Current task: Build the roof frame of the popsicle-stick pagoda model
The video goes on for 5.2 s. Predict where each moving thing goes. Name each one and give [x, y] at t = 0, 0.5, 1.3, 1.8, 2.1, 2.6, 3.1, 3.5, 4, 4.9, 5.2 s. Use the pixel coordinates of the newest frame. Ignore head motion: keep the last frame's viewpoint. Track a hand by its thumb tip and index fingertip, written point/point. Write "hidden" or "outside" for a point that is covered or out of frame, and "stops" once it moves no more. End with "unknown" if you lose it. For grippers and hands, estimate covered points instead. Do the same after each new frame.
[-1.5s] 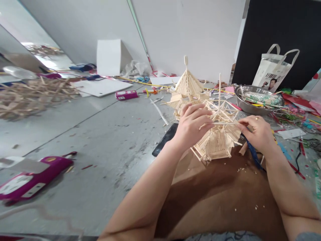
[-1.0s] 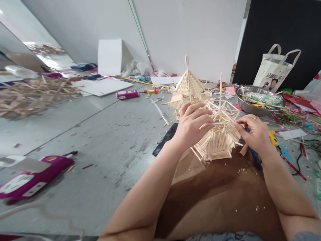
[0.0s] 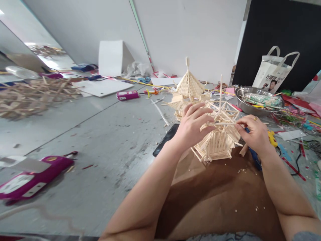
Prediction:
thin wooden stick: [233, 124] [233, 123] [251, 155] [249, 157] [250, 153] [245, 142] [244, 141] [249, 149] [282, 125] [233, 116] [233, 115]
left hand: [215, 125]/[212, 124] [217, 127]/[215, 120] [243, 162]/[243, 165] [234, 162]/[233, 167] [235, 157]/[235, 161] [242, 149]/[245, 153] [241, 148]/[245, 153] [250, 158]/[246, 161] [244, 153]/[247, 155] [218, 117]/[215, 115] [218, 116]/[215, 115]
right hand: [236, 125]/[236, 126] [238, 125]/[236, 127] [256, 162]/[254, 161] [273, 142]/[271, 141] [270, 144]/[268, 143] [263, 147]/[260, 147] [250, 153]/[252, 153] [258, 151]/[253, 147] [271, 139]/[265, 136] [244, 118]/[240, 115] [243, 118]/[239, 115]

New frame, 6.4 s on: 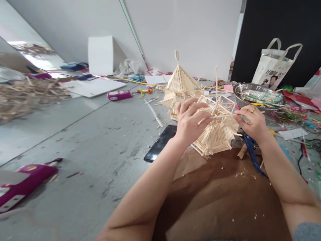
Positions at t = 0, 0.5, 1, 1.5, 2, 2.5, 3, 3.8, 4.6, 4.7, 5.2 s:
thin wooden stick: [229, 116] [229, 116] [232, 118] [243, 150] [251, 152] [245, 155] [249, 152] [249, 134] [251, 133] [251, 132] [254, 141]
blue cutting pliers: [249, 144] [249, 144] [249, 144] [249, 144] [249, 144] [252, 141] [273, 133] [266, 143] [274, 144] [262, 145] [246, 154]
left hand: [211, 116]/[209, 118] [212, 116]/[209, 118] [219, 124]/[217, 118] [237, 155]/[232, 161] [232, 160]/[231, 166] [229, 159]/[228, 165] [232, 155]/[231, 162] [236, 152]/[235, 161] [238, 151]/[235, 159] [235, 148]/[233, 157] [235, 154]/[239, 157]
right hand: [235, 117]/[234, 114] [234, 116]/[234, 115] [238, 120]/[237, 119] [245, 155]/[245, 152] [268, 145]/[268, 146] [253, 154]/[256, 154] [271, 145]/[273, 152] [256, 172]/[249, 154] [256, 159]/[259, 148] [252, 160]/[256, 147] [245, 166]/[247, 149]

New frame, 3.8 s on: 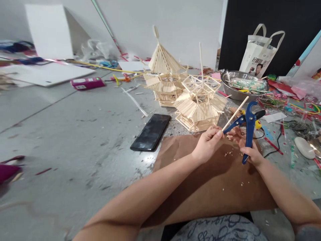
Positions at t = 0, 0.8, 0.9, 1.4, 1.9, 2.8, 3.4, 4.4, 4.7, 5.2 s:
thin wooden stick: [233, 116] [235, 114] [235, 113] [238, 122] [237, 123] [238, 124] [237, 123] [240, 127] [238, 124] [238, 123]
blue cutting pliers: [248, 123] [255, 124] [245, 126] [231, 136] stops
left hand: [222, 132]/[222, 141] [224, 130]/[221, 139] [221, 128]/[219, 137] [222, 134]/[225, 138] [221, 134]/[224, 139] [221, 134]/[224, 139] [220, 134]/[224, 138] [225, 139]/[221, 145] [225, 137]/[221, 143] [222, 135]/[224, 138]
right hand: [240, 148]/[234, 134] [241, 139]/[243, 129] [238, 140]/[241, 129] [232, 147]/[233, 132] [232, 148]/[232, 135] [233, 149]/[231, 139] [232, 149]/[231, 136] [234, 151]/[230, 135] [233, 151]/[231, 141] [233, 150]/[231, 137]

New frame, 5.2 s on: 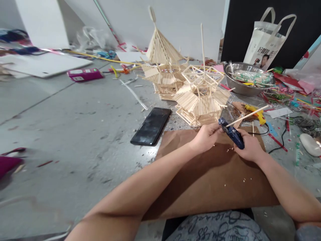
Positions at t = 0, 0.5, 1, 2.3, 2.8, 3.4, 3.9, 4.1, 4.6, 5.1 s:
thin wooden stick: [243, 118] [245, 121] [240, 117] [239, 116] [243, 119] [241, 117] [243, 119] [243, 118] [242, 117] [221, 125]
blue cutting pliers: [233, 133] [233, 135] [231, 133] [231, 132] [232, 134] [232, 133] [232, 134] [232, 134] [232, 133] [243, 128]
left hand: [224, 130]/[227, 133] [229, 132]/[224, 139] [220, 129]/[222, 132] [221, 129]/[222, 131] [230, 130]/[227, 137] [223, 129]/[225, 132] [229, 130]/[223, 137] [228, 131]/[222, 136] [228, 129]/[222, 136] [223, 126]/[224, 131]
right hand: [235, 146]/[234, 133] [236, 147]/[234, 133] [234, 145]/[234, 136] [234, 145]/[234, 137] [236, 146]/[234, 131] [234, 146]/[234, 137] [236, 147]/[234, 132] [236, 147]/[234, 134] [235, 145]/[234, 140] [238, 135]/[237, 135]

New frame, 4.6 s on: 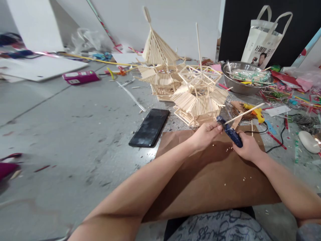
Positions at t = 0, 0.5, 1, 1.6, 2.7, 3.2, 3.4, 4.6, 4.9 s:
thin wooden stick: [240, 116] [220, 125] [219, 123] [213, 109] [201, 84] stops
blue cutting pliers: [231, 132] [242, 127] [239, 121] [235, 131] stops
left hand: [226, 128]/[221, 136] [221, 126]/[223, 131] [219, 123]/[220, 125] [209, 102]/[204, 110] [198, 87]/[194, 83] [197, 85]/[195, 85] [197, 86]/[194, 86] stops
right hand: [234, 144]/[233, 139] [237, 134]/[236, 134] [236, 132]/[244, 120] [217, 114]/[215, 112] [209, 84]/[209, 85] [209, 87]/[210, 81] [211, 86]/[211, 84] stops

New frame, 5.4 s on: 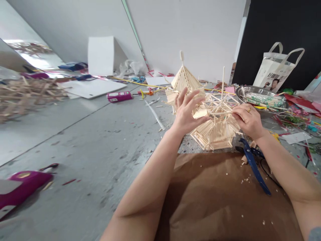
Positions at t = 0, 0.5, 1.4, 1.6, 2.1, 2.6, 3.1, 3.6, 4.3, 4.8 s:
thin wooden stick: [222, 113] [222, 113] [224, 112] [224, 112] [225, 111] [233, 125] [227, 169] stops
left hand: [211, 118]/[205, 100] [210, 115]/[205, 104] [209, 114]/[203, 104] [209, 114]/[203, 105] [208, 113]/[204, 104] [205, 111]/[203, 104] [199, 112]/[203, 103] stops
right hand: [234, 115]/[231, 114] [234, 115]/[233, 114] [238, 114]/[236, 113] [238, 114]/[236, 113] [239, 114]/[237, 112] [246, 128]/[243, 126] [238, 168]/[240, 172] [257, 170]/[267, 171] [261, 171]/[262, 173] [265, 175]/[264, 175]

